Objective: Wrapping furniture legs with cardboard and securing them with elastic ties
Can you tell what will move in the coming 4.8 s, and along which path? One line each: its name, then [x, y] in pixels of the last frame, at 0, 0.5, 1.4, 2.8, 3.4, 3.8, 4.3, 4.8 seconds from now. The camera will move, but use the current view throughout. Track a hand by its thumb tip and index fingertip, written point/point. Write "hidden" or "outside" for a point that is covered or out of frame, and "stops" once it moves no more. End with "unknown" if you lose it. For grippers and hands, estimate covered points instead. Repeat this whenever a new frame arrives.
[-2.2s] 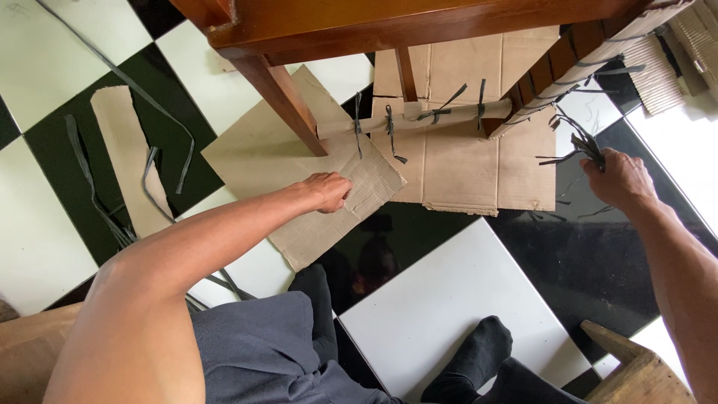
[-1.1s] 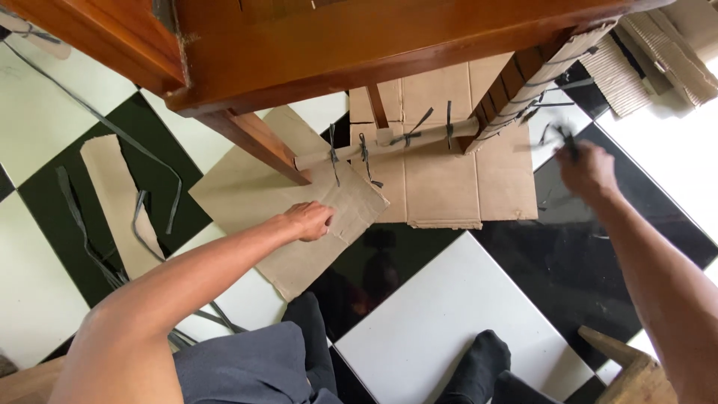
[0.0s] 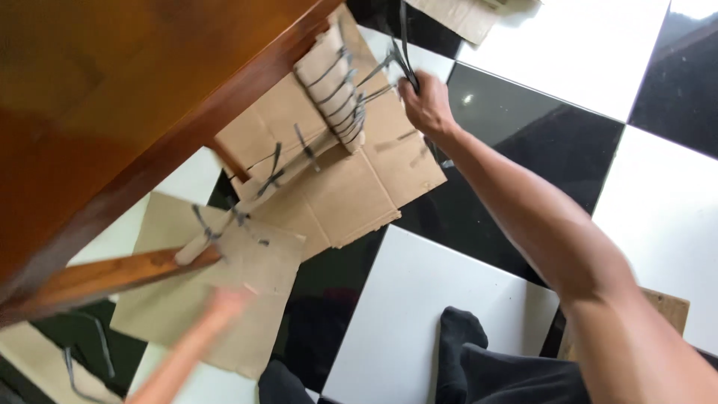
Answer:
bundle of dark elastic ties: [402, 65] [464, 82] [449, 48] outside outside [583, 36] [426, 87] [266, 166]
corrugated cardboard strip: hidden hidden hidden outside outside [507, 8] [396, 137] [166, 268]
left hand: [251, 290]/[235, 294] [425, 165]/[386, 143] [438, 185]/[387, 143] [443, 172]/[391, 134] [444, 173]/[393, 128] [443, 164]/[385, 124] [361, 219]/[339, 214] [245, 271]/[251, 287]
right hand: [402, 75]/[397, 86] [474, 69]/[463, 86] [477, 44]/[479, 41] outside outside [608, 40]/[605, 31] [449, 77]/[425, 82] [196, 223]/[196, 240]

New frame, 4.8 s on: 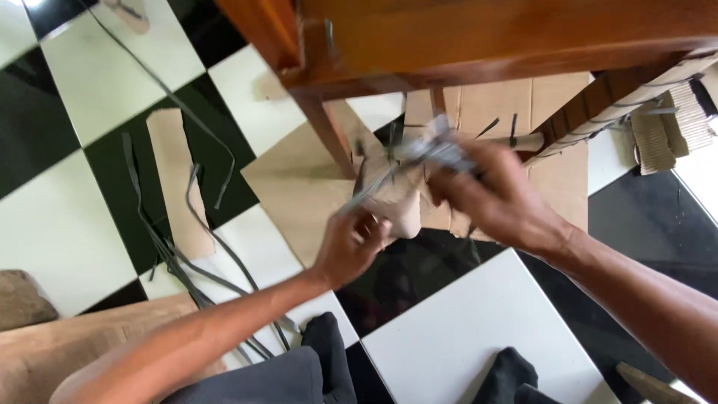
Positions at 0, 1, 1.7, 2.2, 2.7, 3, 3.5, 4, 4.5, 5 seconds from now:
bundle of dark elastic ties: [432, 155] [422, 245] stops
corrugated cardboard strip: [393, 191] [316, 154] [320, 138] [321, 139] [336, 142] [349, 146] [355, 142] stops
left hand: [383, 224]/[376, 239] [337, 176]/[302, 139] [324, 163]/[304, 124] [322, 152]/[307, 110] [336, 155]/[322, 111] [355, 160]/[332, 110] [358, 156]/[334, 111] [365, 160]/[349, 122] [366, 155]/[344, 119] [371, 153]/[345, 111]
right hand: [439, 175]/[424, 185] [338, 180]/[346, 153] [369, 134]/[379, 106] [507, 92]/[496, 77] [489, 114]/[489, 121] [492, 132]/[501, 126] [430, 151]/[422, 147] [369, 147]/[374, 147] [407, 200]/[412, 205] [413, 219]/[415, 221]

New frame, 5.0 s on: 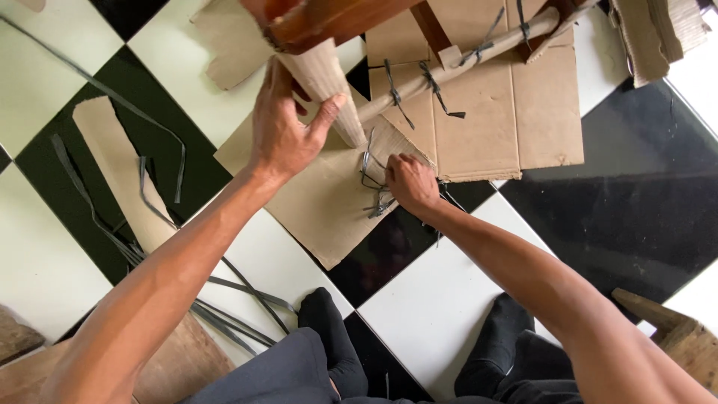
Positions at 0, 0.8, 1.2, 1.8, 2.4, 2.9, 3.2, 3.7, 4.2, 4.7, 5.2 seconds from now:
corrugated cardboard strip: [328, 88] [315, 80] [320, 64] [293, 84] [304, 89] [294, 86] stops
single dark elastic tie: hidden hidden [264, 15] [265, 21] [281, 69] [287, 87] [299, 94] [289, 92] [281, 90] [291, 80] [300, 97]
left hand: [343, 93]/[305, 45] [345, 92]/[313, 49] [349, 96]/[319, 55] [279, 46]/[286, 27] [265, 70]/[268, 65] [275, 91]/[287, 87] [276, 101]/[286, 95] [289, 113]/[293, 109] [292, 115]/[291, 117] [264, 83]/[282, 74] [293, 82]/[300, 98]
right hand: [392, 170]/[394, 172] [335, 88]/[331, 81] [316, 72]/[346, 84] [304, 85]/[312, 59] [297, 78]/[347, 55] [306, 79]/[309, 75] [318, 91]/[296, 81] [301, 93]/[289, 83] [290, 89]/[280, 86] [294, 91]/[284, 92] [287, 92]/[290, 88]

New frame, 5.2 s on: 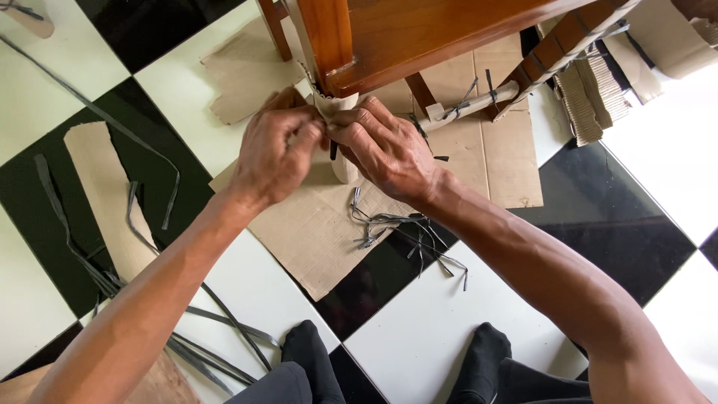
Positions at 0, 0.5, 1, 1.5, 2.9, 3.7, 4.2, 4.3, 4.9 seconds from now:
single dark elastic tie: [333, 137] [334, 127] [335, 117] [342, 130] [344, 128] [342, 130] [336, 122] stops
left hand: [325, 124]/[327, 137] [332, 123]/[335, 134] [275, 100]/[289, 104] [281, 94]/[288, 99] [339, 131]/[338, 140] [346, 135]/[341, 139] [337, 139]/[341, 147] [337, 139]/[342, 147] [327, 137]/[331, 139]
right hand: [331, 133]/[330, 129] [340, 136]/[339, 136] [360, 123]/[366, 131] [367, 135]/[371, 139] [346, 152]/[341, 163] [350, 137]/[350, 136] [338, 128]/[345, 122] [340, 128]/[342, 124] [340, 131]/[338, 131]

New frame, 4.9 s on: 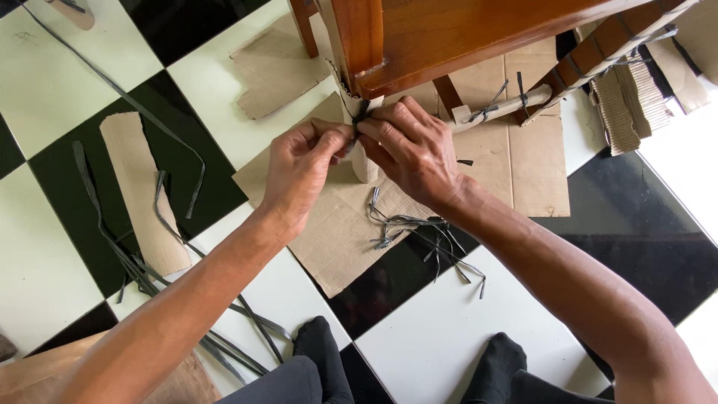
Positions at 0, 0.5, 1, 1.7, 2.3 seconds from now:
left hand: [349, 133]/[352, 135] [359, 134]/[359, 136] [355, 131]/[359, 135] [338, 137]/[336, 128] [323, 176]/[323, 173]
right hand: [362, 127]/[360, 127] [368, 128]/[363, 125] [375, 122]/[377, 121] [403, 139]/[412, 141] [394, 222]/[391, 217]

